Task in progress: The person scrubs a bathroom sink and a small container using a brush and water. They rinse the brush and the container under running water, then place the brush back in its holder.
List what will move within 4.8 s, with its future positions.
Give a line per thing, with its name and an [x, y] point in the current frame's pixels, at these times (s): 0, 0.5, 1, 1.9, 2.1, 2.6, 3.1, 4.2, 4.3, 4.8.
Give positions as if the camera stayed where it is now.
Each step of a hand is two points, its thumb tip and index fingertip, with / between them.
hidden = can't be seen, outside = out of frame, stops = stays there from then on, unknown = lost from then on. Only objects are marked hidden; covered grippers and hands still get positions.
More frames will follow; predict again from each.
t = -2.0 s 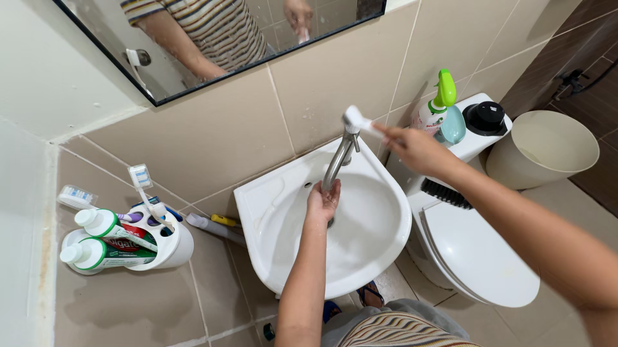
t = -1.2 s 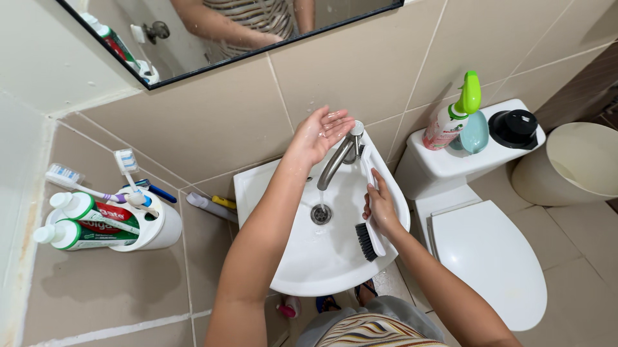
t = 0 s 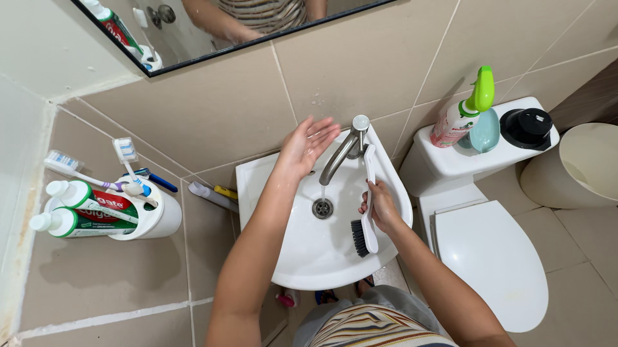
white double-ended scrub brush with black bristles: [369, 200] [371, 197] [367, 199] [330, 187] [332, 184] [348, 194] [346, 203] [337, 208] [338, 207] [340, 195]
left hand: [308, 120]/[327, 125] [305, 144]/[317, 146] [324, 186]/[332, 189] [303, 171]/[312, 167] [310, 178]/[320, 177] [338, 170]/[352, 172] [357, 160]/[371, 163] [365, 163]/[381, 165] [366, 162]/[381, 165] [317, 179]/[330, 179]
right hand: [371, 183]/[365, 182] [373, 180]/[368, 184] [364, 187]/[365, 194] [322, 172]/[318, 174] [321, 171]/[319, 176] [343, 185]/[335, 185] [338, 189]/[334, 189] [335, 196]/[334, 191] [337, 195]/[333, 193] [340, 189]/[335, 191]

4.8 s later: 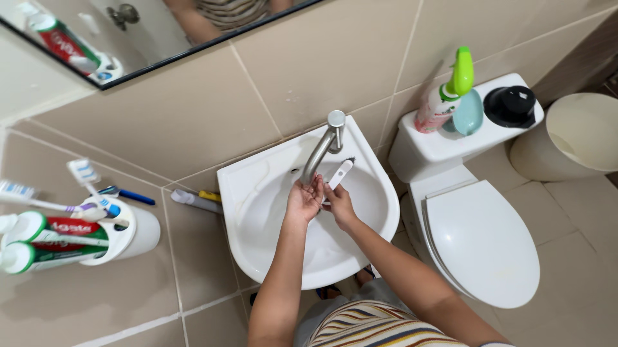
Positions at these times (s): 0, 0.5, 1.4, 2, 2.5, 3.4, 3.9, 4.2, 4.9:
white double-ended scrub brush with black bristles: [327, 191] [348, 187] [344, 197] [296, 196] [263, 204] [351, 203] [333, 206] [329, 201] [375, 188]
left hand: [303, 176]/[316, 175] [304, 139]/[320, 137] [279, 169]/[289, 167] [274, 222]/[279, 219] [256, 224]/[258, 218] [316, 176]/[326, 174] [262, 165]/[274, 159] [244, 190]/[251, 182] [316, 170]/[325, 169]
right hand: [327, 184]/[322, 187] [352, 168]/[361, 158] [346, 173]/[351, 160] [275, 185]/[272, 175] [246, 196]/[237, 189] [339, 202]/[331, 186] [313, 187]/[317, 196] [303, 183]/[318, 199] [336, 180]/[345, 173]

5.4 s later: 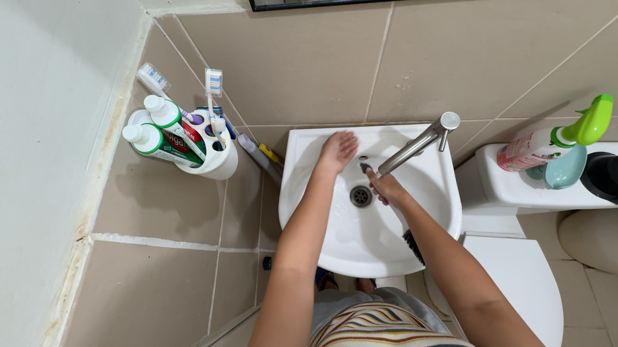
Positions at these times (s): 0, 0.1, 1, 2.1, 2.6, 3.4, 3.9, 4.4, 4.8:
white double-ended scrub brush with black bristles: [391, 206] [392, 201] [397, 214] [399, 227] [392, 205] [403, 211] [426, 232] [412, 233] [387, 221]
left hand: [343, 133]/[352, 135] [335, 149]/[345, 149] [345, 159]/[355, 161] [373, 166]/[376, 173] [341, 180]/[353, 185] [367, 244]/[355, 233] [367, 183]/[383, 186] [366, 171]/[375, 175] [368, 173]/[376, 178]
right hand: [366, 166]/[373, 186] [367, 164]/[380, 186] [381, 168]/[376, 189] [391, 196]/[385, 200] [396, 192]/[387, 198] [409, 206]/[399, 209] [434, 225]/[420, 215] [419, 227]/[407, 217] [392, 212]/[385, 208]

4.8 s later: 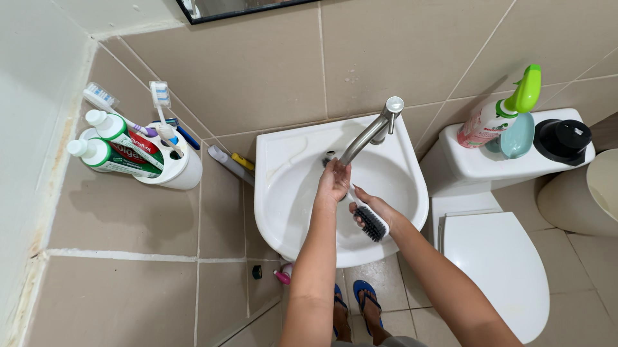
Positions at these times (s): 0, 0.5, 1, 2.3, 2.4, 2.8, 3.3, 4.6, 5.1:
white double-ended scrub brush with black bristles: [355, 200] [352, 189] [343, 188] [340, 183] [338, 183] [346, 170] [353, 171] [327, 172] [346, 171]
left hand: [334, 158]/[341, 161] [371, 159]/[387, 167] [322, 156]/[336, 158] [329, 151]/[340, 153] [330, 151]/[342, 152] [369, 192]/[383, 201] [327, 196]/[333, 199] [356, 221]/[367, 233] [295, 223]/[300, 226]
right hand: [358, 190]/[352, 187] [358, 181]/[363, 176] [341, 185]/[341, 181] [341, 185]/[344, 185] [343, 183]/[346, 183] [347, 169]/[350, 169] [348, 171]/[352, 168] [324, 169]/[337, 178] [342, 169]/[349, 174]

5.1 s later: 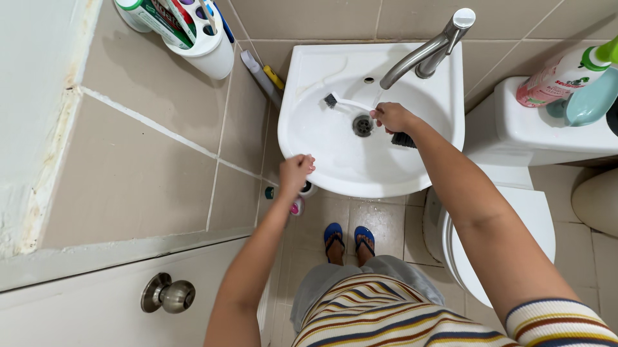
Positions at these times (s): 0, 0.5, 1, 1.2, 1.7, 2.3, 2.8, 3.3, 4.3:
white double-ended scrub brush with black bristles: [374, 116] [394, 121] [389, 124] [378, 123] [392, 114] [374, 132] [375, 125] [376, 130] [383, 126]
left hand: [309, 156]/[313, 161] [369, 124]/[372, 126] [364, 83]/[375, 82] [357, 75]/[368, 78] [335, 87]/[343, 87] [374, 92]/[376, 101] [380, 54]/[400, 65] [389, 87]/[393, 95] [323, 138]/[325, 139]
right hand: [371, 112]/[376, 120] [395, 120]/[396, 126] [380, 116]/[380, 120] [373, 109]/[372, 118] [362, 100]/[376, 105] [358, 131]/[363, 123] [351, 127]/[359, 128] [353, 129]/[352, 119] [382, 127]/[375, 120]

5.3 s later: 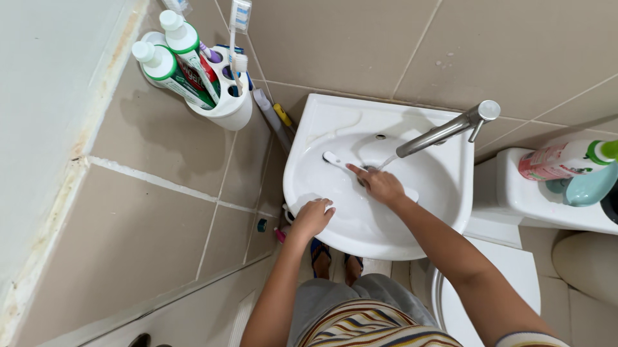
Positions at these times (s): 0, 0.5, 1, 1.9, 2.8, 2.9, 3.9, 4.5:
white double-ended scrub brush with black bristles: [370, 177] [346, 181] [341, 192] [337, 168] [414, 208] [416, 208] [343, 172] [352, 150]
left hand: [334, 209]/[331, 205] [290, 183]/[295, 178] [256, 187]/[274, 176] [256, 179]/[276, 167] [391, 160]/[399, 169] [393, 159]/[399, 163] [306, 164]/[313, 161] [289, 172]/[296, 167]
right hand: [360, 185]/[347, 172] [344, 194]/[328, 185] [328, 192]/[307, 186] [337, 172]/[316, 161] [403, 204]/[396, 188] [408, 202]/[398, 186] [346, 176]/[338, 153] [350, 160]/[341, 140]

